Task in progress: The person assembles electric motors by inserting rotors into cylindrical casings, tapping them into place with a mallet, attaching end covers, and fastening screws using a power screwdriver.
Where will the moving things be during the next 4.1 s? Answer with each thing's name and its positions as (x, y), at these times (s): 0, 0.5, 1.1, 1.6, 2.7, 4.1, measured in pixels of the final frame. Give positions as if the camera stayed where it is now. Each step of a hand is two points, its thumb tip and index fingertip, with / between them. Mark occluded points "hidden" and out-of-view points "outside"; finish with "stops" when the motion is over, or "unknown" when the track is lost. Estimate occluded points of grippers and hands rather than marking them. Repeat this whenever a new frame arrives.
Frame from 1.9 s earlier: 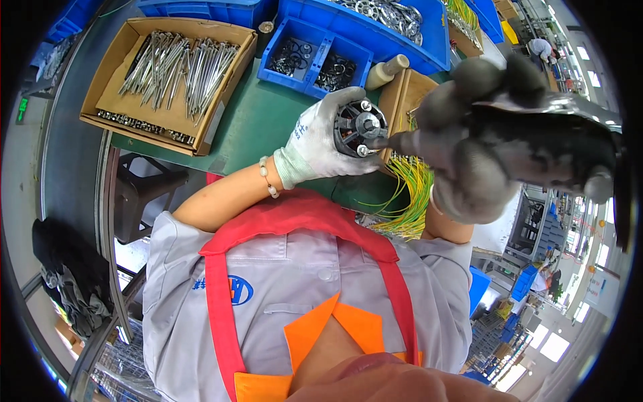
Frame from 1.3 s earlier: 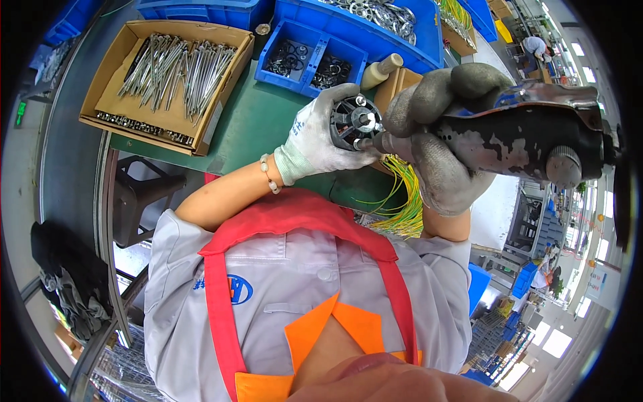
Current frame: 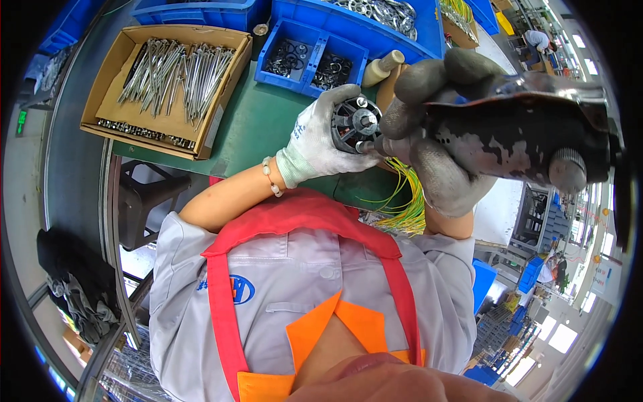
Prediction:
gray cylindrical motor with black end cover: (356, 126) (359, 107) (338, 85) (340, 84) (342, 121) (333, 123)
worn black power screwdriver: (502, 139) (519, 78) hidden hidden outside (459, 92)
left hand: (374, 163)/(354, 90) (372, 140)/(356, 74) (367, 49)/(358, 42) (375, 48)/(365, 40) (352, 159)/(346, 87) (353, 155)/(343, 96)
right hand: (401, 147)/(454, 40) (476, 82)/(495, 36) (366, 100)/(394, 79) (308, 119)/(337, 91) outside (382, 125)/(409, 36)

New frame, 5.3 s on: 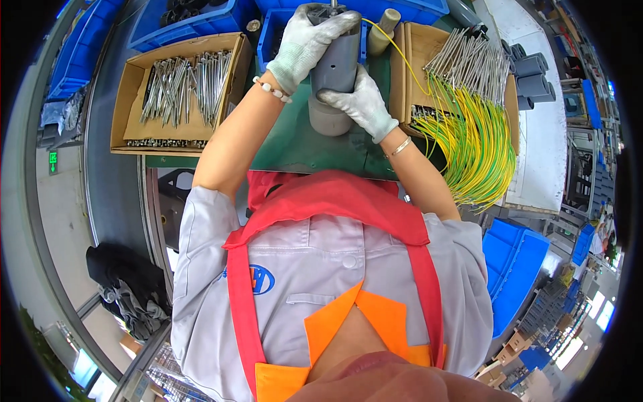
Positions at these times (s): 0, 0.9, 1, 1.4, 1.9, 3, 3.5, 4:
gray cylindrical motor with black end cover: (337, 54) (335, 74) (338, 70) (340, 68) (348, 62) (353, 96) stops
worn black power screwdriver: hidden (344, 43) (344, 43) hidden hidden outside outside (441, 32)
left hand: (350, 16)/(339, 11) (335, 17)/(357, 8) (353, 10)/(345, 4) (365, 16)/(347, 3) (368, 80)/(349, 38) (378, 132)/(342, 62) (379, 132)/(343, 62) (382, 126)/(345, 56)
right hand: (320, 95)/(338, 64) (325, 107)/(340, 64) (331, 105)/(339, 70) (330, 109)/(342, 69) (415, 27)/(416, 2) outside outside (365, 94)/outside

